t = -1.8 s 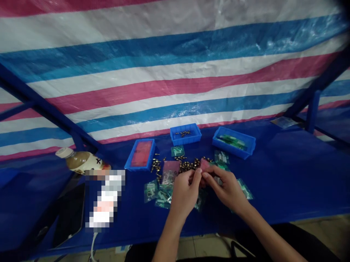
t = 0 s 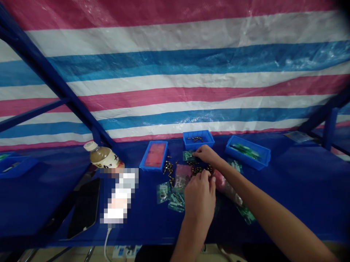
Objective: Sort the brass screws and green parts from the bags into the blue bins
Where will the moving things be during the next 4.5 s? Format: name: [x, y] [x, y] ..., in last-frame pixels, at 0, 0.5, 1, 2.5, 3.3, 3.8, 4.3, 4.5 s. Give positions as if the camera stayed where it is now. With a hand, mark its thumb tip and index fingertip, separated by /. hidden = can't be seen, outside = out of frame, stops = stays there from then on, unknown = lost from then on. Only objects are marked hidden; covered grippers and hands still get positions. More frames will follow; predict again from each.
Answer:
small green bag of parts: [189, 156] [205, 166] [220, 173] [240, 146] hidden hidden hidden hidden
small green bag of parts: hidden hidden hidden [243, 175] [236, 176] hidden hidden hidden
left hand: [212, 179]/[213, 179] [200, 165]/[198, 166] [222, 175]/[220, 180] [219, 174]/[219, 176] [213, 173]/[212, 175] [215, 176]/[215, 179] [212, 175]/[212, 178] [213, 175]/[212, 178]
right hand: [192, 153]/[199, 158] [217, 165]/[217, 167] [224, 176]/[222, 178] [239, 150]/[237, 148] [233, 181]/[229, 174] [232, 178]/[229, 177] [239, 175]/[236, 177] [248, 170]/[247, 173]

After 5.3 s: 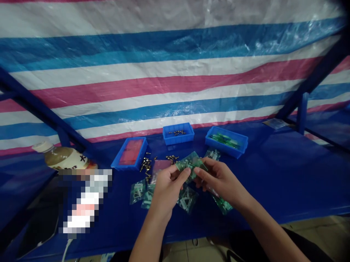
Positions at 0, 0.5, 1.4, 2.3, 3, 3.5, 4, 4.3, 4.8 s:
small green bag of parts: [190, 164] [191, 172] [191, 165] [213, 150] [226, 139] hidden hidden hidden hidden
small green bag of parts: [212, 154] [212, 154] [212, 154] [212, 154] [212, 154] [211, 157] [195, 163] [194, 167] [196, 176]
left hand: [192, 168]/[193, 169] [185, 168]/[184, 160] [193, 169]/[193, 170] [196, 167]/[195, 167] [192, 167]/[193, 168] [190, 167]/[191, 167] [194, 167]/[194, 169] [193, 167]/[194, 175] [185, 162]/[190, 170]
right hand: [194, 170]/[197, 172] [199, 169]/[193, 164] [195, 170]/[194, 172] [223, 152]/[220, 153] [220, 158]/[214, 154] [218, 161]/[213, 159] [207, 160]/[202, 158] [203, 166]/[200, 168] [201, 171]/[197, 171]

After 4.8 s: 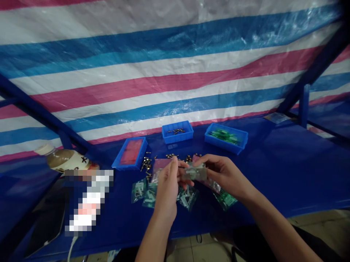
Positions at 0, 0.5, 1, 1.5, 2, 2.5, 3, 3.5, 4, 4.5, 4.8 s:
small green bag of parts: [195, 173] [191, 166] [225, 135] [223, 135] hidden hidden hidden hidden hidden hidden hidden
empty pink plastic bag: [206, 172] [206, 172] [206, 172] [206, 172] [206, 172] [206, 172] [206, 172] [206, 172] [206, 172] [201, 169] [201, 156]
pink plastic bag with parts: [211, 183] [211, 183] [211, 183] [211, 183] [211, 183] [211, 183] [211, 183] [211, 183] [211, 183] [204, 172] [203, 170]
left hand: [183, 159]/[189, 168] [191, 166]/[182, 157] [188, 163]/[182, 157] [191, 165]/[188, 161] [189, 164]/[187, 161] [191, 164]/[190, 163] [188, 163]/[189, 163] [187, 162]/[189, 163] [184, 162]/[185, 161] [182, 163]/[184, 161] [185, 162]/[188, 161]
right hand: [199, 168]/[195, 168] [208, 170]/[193, 168] [240, 146]/[229, 140] [234, 146]/[231, 137] [242, 140]/[234, 136] [243, 143]/[230, 140] [243, 147]/[230, 144] [244, 140]/[240, 133] [207, 170]/[212, 162] [212, 163]/[212, 166] [214, 158]/[216, 162]

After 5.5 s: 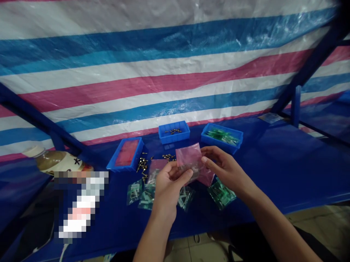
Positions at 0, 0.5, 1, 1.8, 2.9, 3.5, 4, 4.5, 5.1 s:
empty pink plastic bag: [189, 159] [187, 158] [185, 160] [186, 167] [187, 154] [115, 154] [124, 151] [126, 152] [126, 154]
pink plastic bag with parts: [198, 170] [194, 174] [192, 173] [189, 173] [198, 171] [210, 176] stops
left hand: [193, 169]/[185, 162] [194, 166]/[193, 163] [199, 173]/[197, 168] [178, 162]/[175, 158] [165, 157]/[179, 158] [116, 162]/[115, 163] [121, 155]/[116, 155] [120, 156]/[117, 151] [156, 169]/[159, 165]
right hand: [201, 159]/[199, 154] [195, 168]/[199, 173] [196, 166]/[204, 175] [200, 169]/[200, 173] [200, 165]/[197, 159] [207, 159]/[203, 150] [215, 158]/[206, 153] [212, 156]/[205, 154] [200, 167]/[196, 167]

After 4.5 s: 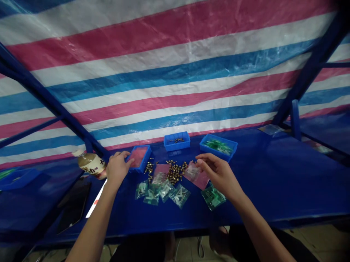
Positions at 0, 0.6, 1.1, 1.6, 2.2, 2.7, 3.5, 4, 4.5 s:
small green bag of white parts: [166, 190] [166, 190] [166, 190] [176, 179] [180, 170] [181, 175] [183, 177] [208, 145] [208, 144]
left hand: [133, 159]/[131, 155] [159, 170]/[162, 168] [169, 178]/[169, 180] [171, 168]/[170, 171] [178, 168]/[180, 169] [182, 173]/[184, 176] [183, 180]/[183, 178] [172, 173]/[175, 174] [168, 171]/[171, 172]
right hand: [199, 161]/[196, 159] [192, 169]/[190, 170] [183, 181]/[183, 180] [179, 178]/[176, 173] [188, 175]/[179, 170] [183, 174]/[185, 176] [187, 179]/[188, 180] [215, 145]/[216, 145] [217, 146]/[214, 145]

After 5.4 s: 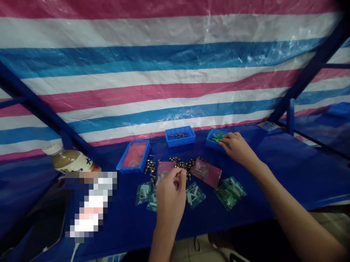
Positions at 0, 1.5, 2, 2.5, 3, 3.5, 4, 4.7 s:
small green bag of white parts: [219, 136] [226, 140] hidden hidden hidden hidden hidden hidden
small green bag of white parts: [195, 194] [189, 191] [200, 175] [201, 183] [233, 140] [228, 139] stops
left hand: [186, 171]/[187, 174] [183, 172]/[184, 173] [203, 178]/[198, 170] [190, 183]/[199, 187] [189, 172]/[190, 169] [194, 172]/[195, 171] [186, 171]/[186, 169] [186, 172]/[186, 169]
right hand: [221, 142]/[218, 141] [196, 195]/[192, 193] [206, 170]/[203, 177] [206, 174]/[201, 178] [241, 142]/[239, 139] [245, 141]/[241, 140] [210, 164]/[206, 160] [205, 164]/[201, 163]

